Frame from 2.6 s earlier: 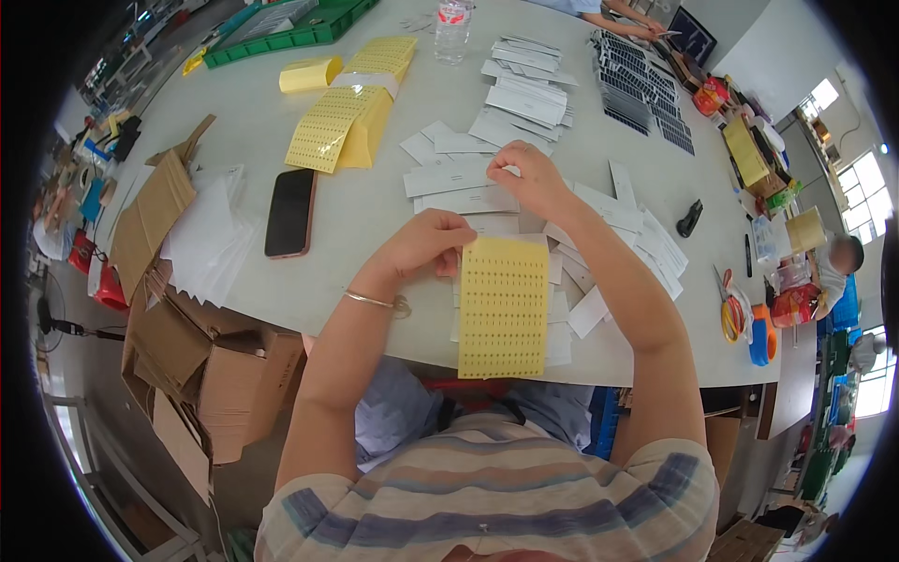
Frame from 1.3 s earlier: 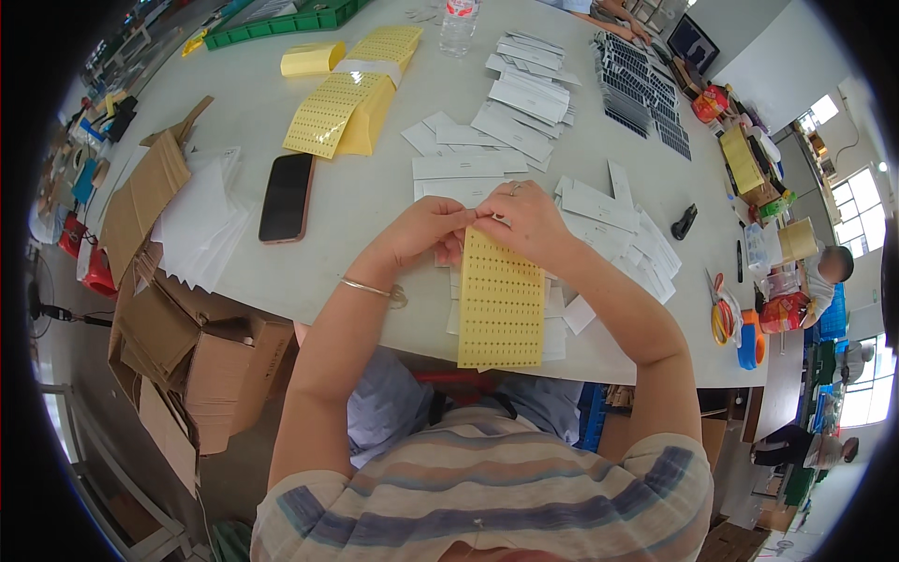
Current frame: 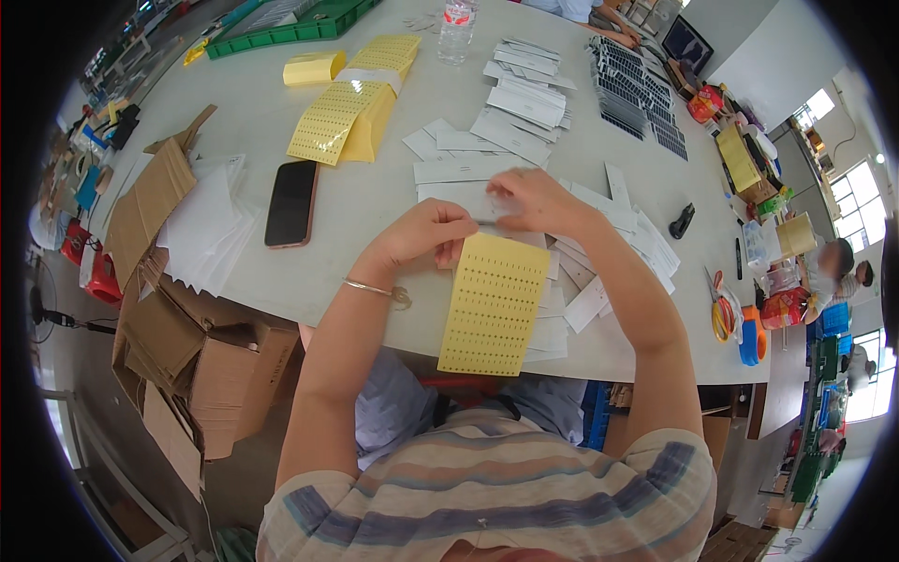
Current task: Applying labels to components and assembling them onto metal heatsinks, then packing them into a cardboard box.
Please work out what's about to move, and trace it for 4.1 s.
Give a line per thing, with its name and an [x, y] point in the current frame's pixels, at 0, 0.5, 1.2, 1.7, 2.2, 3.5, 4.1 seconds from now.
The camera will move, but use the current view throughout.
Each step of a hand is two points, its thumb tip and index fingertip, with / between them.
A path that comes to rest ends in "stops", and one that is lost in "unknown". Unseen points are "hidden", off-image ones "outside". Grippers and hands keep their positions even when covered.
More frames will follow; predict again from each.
yellow sticker sheet: [493, 305] [499, 254] [491, 242] [502, 239] [505, 335] [478, 328] [473, 335]
white rectangular card: [485, 207] hidden hidden hidden [495, 242] hidden hidden
white rectangular card: [458, 171] [458, 171] [458, 171] [458, 171] [458, 171] [458, 171] [483, 184]
left hand: [474, 227]/[464, 245] [455, 186]/[455, 206] [467, 207]/[466, 175] [468, 200]/[466, 187] [478, 276]/[477, 264] [470, 255]/[459, 264] [465, 267]/[462, 269]
right hand: [501, 220]/[492, 189] [538, 224]/[542, 188] [522, 209]/[522, 185] [535, 206]/[537, 185] [526, 273]/[534, 268] [470, 195]/[468, 180] [504, 185]/[497, 174]

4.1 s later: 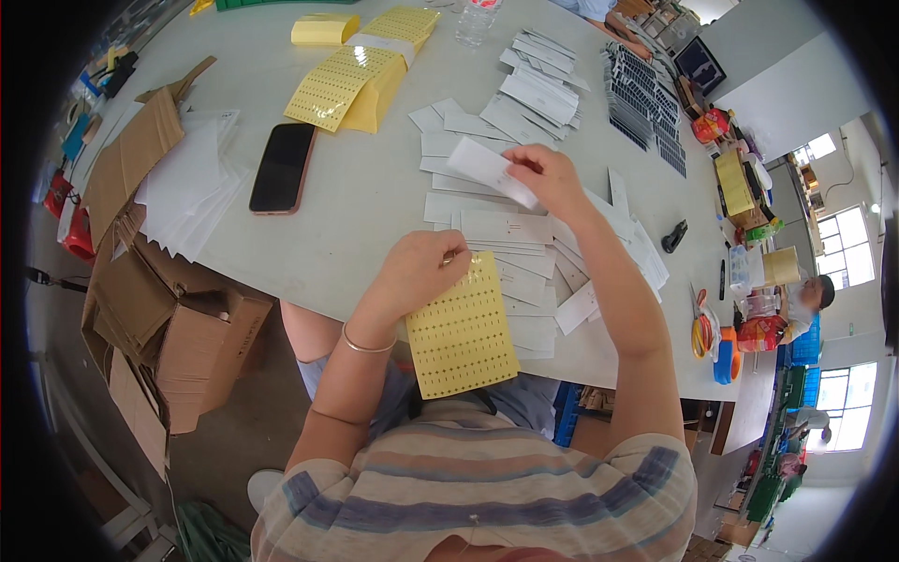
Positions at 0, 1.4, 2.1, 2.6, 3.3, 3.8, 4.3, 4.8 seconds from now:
white rectangular card: [492, 171] [506, 229] stops
white rectangular card: [449, 143] [449, 143] [449, 143] [449, 143] [449, 143] [458, 144] [458, 153] [470, 177]
right hand: [508, 175]/[503, 163] [504, 205]/[501, 204] [500, 228]/[501, 223] [486, 165]/[490, 158] [490, 188]/[483, 153] [473, 140]/[471, 137] [478, 178]/[476, 144] [482, 250]/[480, 243]

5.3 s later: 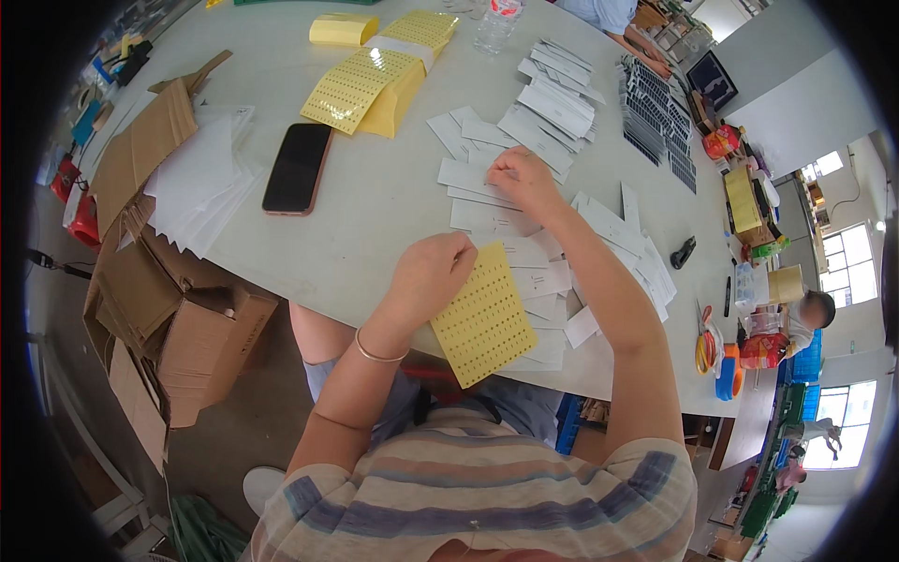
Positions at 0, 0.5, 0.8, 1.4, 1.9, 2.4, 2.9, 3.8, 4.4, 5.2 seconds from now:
yellow sticker sheet: [482, 315] [491, 332] [493, 320] [482, 329] [479, 327] [482, 329] [479, 329] [485, 317] [482, 335] [484, 313]
white rectangular card: [479, 180] [479, 180] [479, 180] [479, 180] [479, 180] [487, 193] [490, 227] [478, 228] stops
white rectangular card: [501, 172] [501, 172] [501, 172] [501, 172] [501, 172] [501, 172] [501, 172] [500, 167] [504, 232] [508, 243]
left hand: [468, 254]/[461, 257] [483, 267]/[472, 268] [489, 265]/[480, 265] [465, 263]/[463, 266] [466, 264]/[462, 267] [469, 268]/[463, 270] [467, 269]/[462, 272] [466, 261]/[460, 264] [470, 272]/[468, 276] [462, 258]/[459, 262]
right hand: [492, 177]/[491, 171] [502, 205]/[497, 166] [525, 252]/[519, 227] [489, 267]/[485, 258] [504, 192]/[503, 189] [497, 201]/[491, 171] [516, 233]/[511, 228] [509, 164]/[511, 162] [519, 241]/[511, 211] [483, 171]/[488, 149]

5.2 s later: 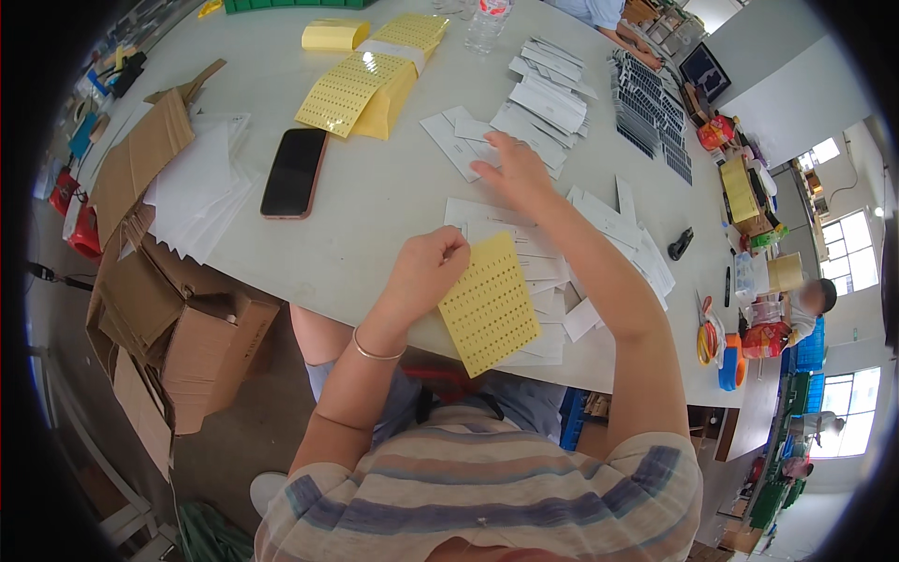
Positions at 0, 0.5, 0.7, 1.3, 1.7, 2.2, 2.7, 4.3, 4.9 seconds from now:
yellow sticker sheet: [486, 305] [488, 313] [489, 314] [492, 315] [491, 317] [491, 309] [492, 303] [499, 307] [503, 293]
white rectangular card: [454, 148] [467, 174] [467, 174] [464, 171] [449, 188] stops
white rectangular card: [478, 131] [478, 131] [478, 131] [478, 131] [478, 131] [478, 131] [477, 143] [473, 159] [473, 159]
right hand: [482, 166]/[486, 145] [511, 185]/[499, 156] [493, 165]/[494, 162] [480, 182]/[479, 175] [498, 228]/[487, 216] [486, 242]/[486, 239] [490, 144]/[491, 140] [488, 255]/[488, 249] [479, 158]/[485, 147]

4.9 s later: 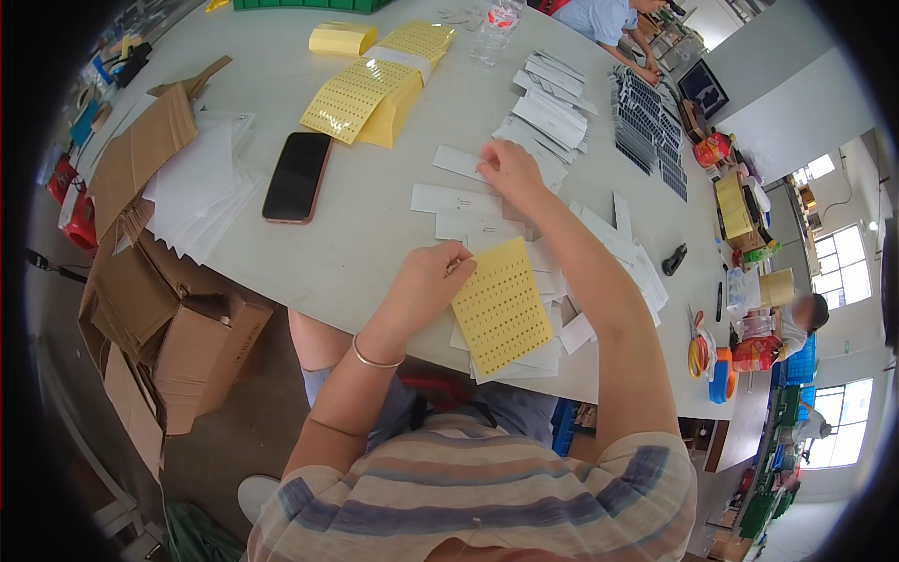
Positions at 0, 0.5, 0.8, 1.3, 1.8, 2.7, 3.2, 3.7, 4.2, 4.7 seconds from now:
white rectangular card: [525, 149] [525, 149] [525, 149] [525, 149] [520, 163] [486, 205] stops
right hand: [479, 170]/[485, 159] [483, 258]/[484, 252] [515, 189]/[516, 186] [528, 157]/[533, 146] [527, 170]/[531, 147] [497, 242]/[494, 233] [483, 263]/[478, 255] [542, 154]/[539, 151] [536, 157]/[544, 134] [540, 171]/[546, 144]

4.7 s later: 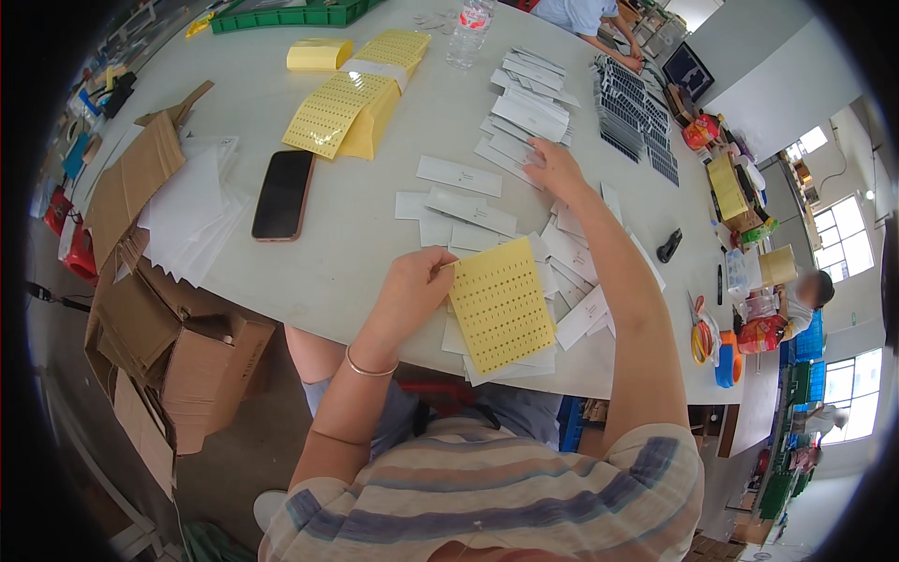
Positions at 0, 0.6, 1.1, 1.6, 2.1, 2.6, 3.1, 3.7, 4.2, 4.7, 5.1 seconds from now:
white rectangular card: [518, 153] [461, 205] [479, 209] [479, 209] hidden hidden hidden hidden hidden hidden hidden
white rectangular card: [507, 163] [498, 160] [498, 160] [500, 158] [481, 196] [477, 197] [477, 197] [477, 197] hidden hidden hidden
white rectangular card: hidden hidden hidden hidden hidden hidden [521, 118] [517, 122] [474, 202] [466, 196] [466, 196]
left hand: [450, 270]/[454, 267] [444, 267]/[444, 242] [442, 264]/[440, 244] [445, 267]/[444, 250] [444, 264]/[446, 242] [438, 262]/[438, 238] [441, 271]/[442, 247] [441, 271]/[444, 249] [440, 261]/[442, 237] [434, 262]/[436, 235] [436, 261]/[435, 231]
right hand: [525, 169]/[529, 141] [476, 238]/[471, 225] [498, 183]/[501, 180] [512, 168]/[519, 148] [491, 207]/[490, 186] [467, 253]/[465, 252] [536, 118]/[538, 119] [529, 132]/[535, 113] [480, 208]/[477, 199] [463, 256]/[465, 250] [490, 201]/[484, 195]

